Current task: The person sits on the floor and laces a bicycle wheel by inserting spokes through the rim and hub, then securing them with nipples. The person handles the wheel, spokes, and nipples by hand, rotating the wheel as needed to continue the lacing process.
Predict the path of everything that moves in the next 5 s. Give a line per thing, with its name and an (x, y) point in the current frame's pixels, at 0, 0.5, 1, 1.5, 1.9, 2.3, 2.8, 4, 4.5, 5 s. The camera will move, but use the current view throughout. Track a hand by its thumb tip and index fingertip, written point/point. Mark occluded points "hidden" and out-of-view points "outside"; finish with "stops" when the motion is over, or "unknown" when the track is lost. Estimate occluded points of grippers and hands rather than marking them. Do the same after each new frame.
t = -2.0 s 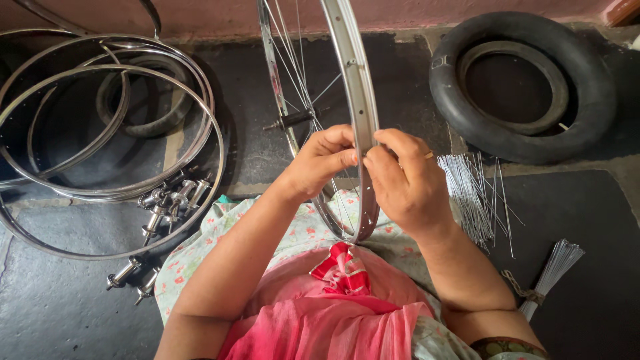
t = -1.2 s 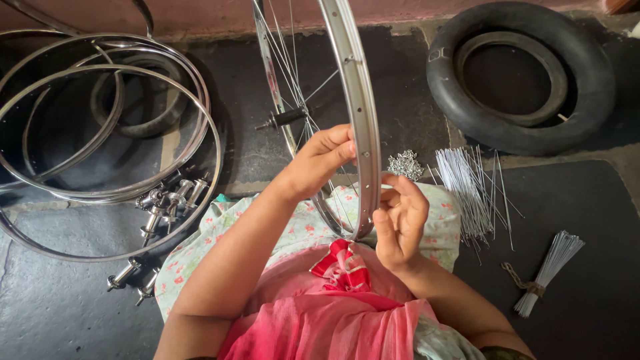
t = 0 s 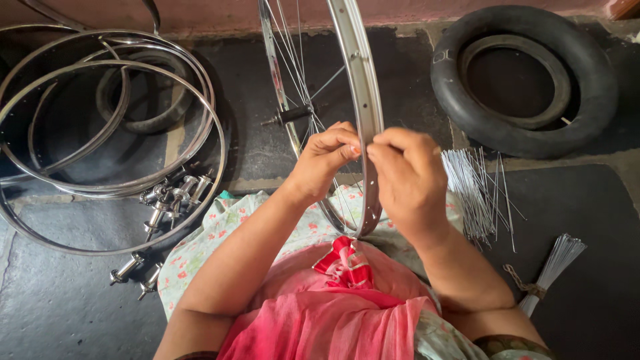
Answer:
partly laced silver bicycle wheel with black hub: (319, 108) (322, 107) (323, 105) (323, 106) (327, 105) (327, 104) (327, 106) (321, 107) (256, 97) (270, 90)
left hand: (360, 151)/(363, 151) (368, 162)/(368, 163) (369, 163)/(368, 163) (369, 163)/(368, 164) (369, 169)/(373, 159) (384, 177)/(385, 157) (365, 155)/(375, 136) (344, 153)/(356, 132) (202, 172)/(172, 101) (215, 178)/(201, 103)
right hand: (373, 156)/(373, 148) (387, 167)/(377, 158) (385, 171)/(376, 159) (384, 155)/(378, 139) (388, 66)/(379, 64) (379, 67)/(374, 65) (389, 173)/(389, 167) (354, 220)/(348, 209) (308, 169)/(304, 160) (284, 95)/(280, 61)

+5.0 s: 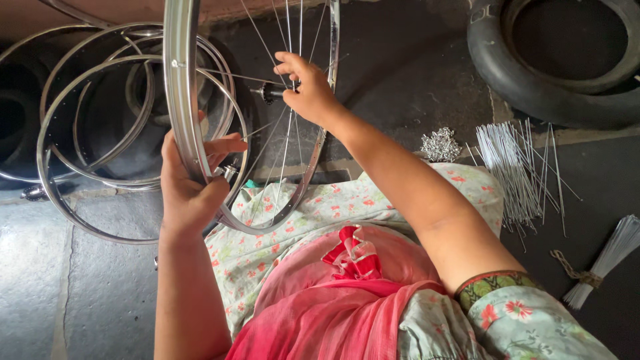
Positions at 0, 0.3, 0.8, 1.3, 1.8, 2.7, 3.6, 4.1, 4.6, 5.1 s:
partly laced silver bicycle wheel with black hub: (265, 90) (267, 87) (277, 81) (268, 91) (276, 101) (266, 74) (258, 87) (293, 86) (324, 100) (324, 98)
left hand: (216, 182)/(194, 116) (220, 184)/(200, 120) (250, 183)/(227, 145) (262, 106)/(228, 62) (263, 184)/(259, 147) (219, 160)/(209, 127) (247, 174)/(245, 144) (344, 129)/(329, 110) (365, 172)/(377, 161) (361, 155)/(365, 159)
right hand: (285, 89)/(277, 55) (261, 90)/(254, 78) (274, 58)/(269, 66) (269, 86)/(267, 89) (412, 114)/(411, 102) (420, 140)/(419, 139) (419, 135)/(418, 129) (370, 202)/(369, 199) (363, 234)/(360, 224) (367, 235)/(364, 227)

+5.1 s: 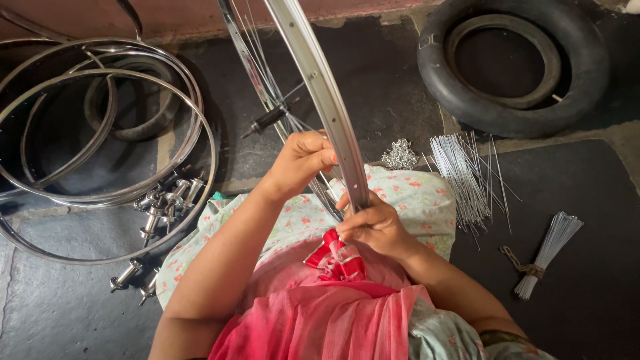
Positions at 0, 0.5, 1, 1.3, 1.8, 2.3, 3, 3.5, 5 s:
partly laced silver bicycle wheel with black hub: (298, 104) (299, 106) (297, 106) (294, 108) (295, 108) (286, 110) (288, 110) (288, 109) (294, 106)
left hand: (336, 158)/(339, 164) (331, 159)/(335, 165) (333, 168)/(334, 171) (323, 159)/(327, 169) (325, 154)/(334, 152) (318, 151)/(329, 144) (328, 151)/(335, 145) (324, 148)/(332, 140) (329, 152)/(338, 142)
right hand: (344, 238)/(341, 231) (336, 237)/(334, 234) (335, 241)/(334, 237) (336, 237)/(331, 219) (383, 185)/(382, 179) (330, 159)/(326, 151) (331, 152)/(331, 144) (332, 149)/(331, 142) (351, 174)/(365, 142)

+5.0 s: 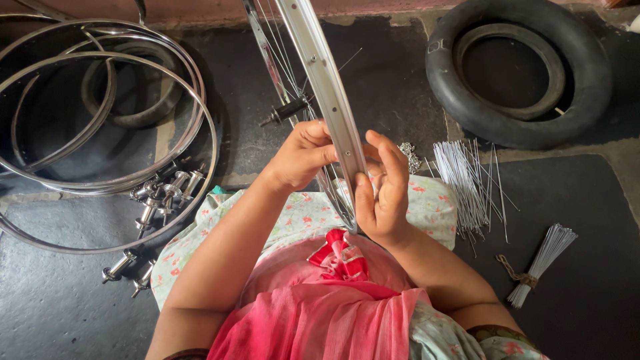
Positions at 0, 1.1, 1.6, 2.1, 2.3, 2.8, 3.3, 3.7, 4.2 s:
partly laced silver bicycle wheel with black hub: (311, 102) (308, 102) (309, 101) (309, 102) (311, 103) (312, 102) (298, 95) (253, 93) (258, 93)
left hand: (342, 151)/(352, 142) (337, 148)/(351, 140) (336, 155)/(348, 145) (336, 154)/(342, 145) (340, 149)/(349, 146) (339, 149)/(345, 140) (278, 124)/(306, 105) (195, 153)/(181, 115) (199, 167)/(194, 128)
right hand: (364, 175)/(384, 143) (362, 177)/(378, 149) (363, 178)/(376, 151) (362, 181)/(376, 155) (364, 181)/(376, 156) (364, 180)/(376, 156) (320, 180)/(336, 144) (303, 164)/(297, 153) (254, 106)/(265, 52)

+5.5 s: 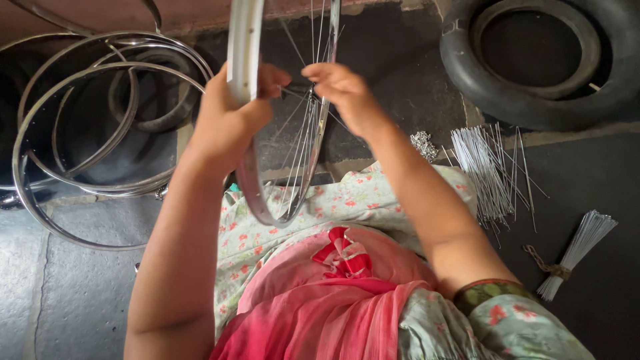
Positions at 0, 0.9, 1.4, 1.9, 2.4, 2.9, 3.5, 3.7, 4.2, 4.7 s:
partly laced silver bicycle wheel with black hub: (287, 90) (254, 77) (263, 67) (289, 79) (320, 93) stops
left hand: (264, 108)/(272, 82) (225, 160)/(217, 125) (240, 133)/(230, 86) (316, 133)/(304, 86) (380, 166)/(374, 147) (364, 152)/(366, 145) (359, 159)/(360, 169) (357, 154)/(361, 167) (352, 157)/(356, 166) (357, 141)/(358, 154)
right hand: (322, 90)/(317, 77) (411, 146)/(407, 144) (414, 144)/(413, 142) (383, 144)/(381, 143) (362, 218)/(360, 215) (357, 221)/(353, 216) (354, 219)/(352, 217) (352, 219)/(348, 216) (352, 224)/(350, 219) (350, 218)/(345, 214)

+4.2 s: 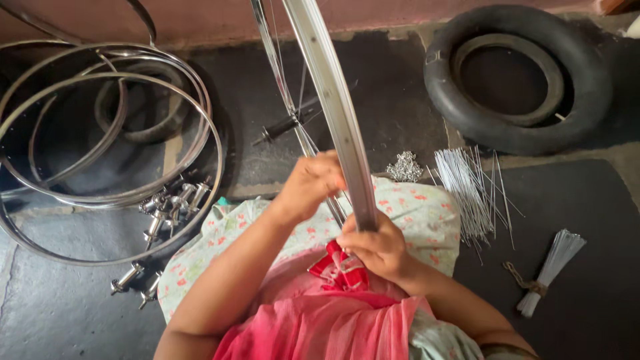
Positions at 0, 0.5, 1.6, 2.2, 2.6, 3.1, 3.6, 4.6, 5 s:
left hand: (345, 174)/(348, 183) (350, 159)/(350, 172) (336, 161)/(346, 161) (336, 160)/(346, 159) (341, 161)/(350, 159) (337, 167)/(349, 144) (340, 164)/(352, 150) (341, 161)/(355, 144) (344, 157)/(357, 151)
right hand: (342, 240)/(341, 235) (341, 234)/(337, 230) (355, 168)/(354, 162) (343, 168)/(342, 158) (348, 163)/(347, 155) (351, 173)/(349, 162) (361, 220)/(385, 190) (360, 221)/(373, 194) (360, 221)/(373, 194)

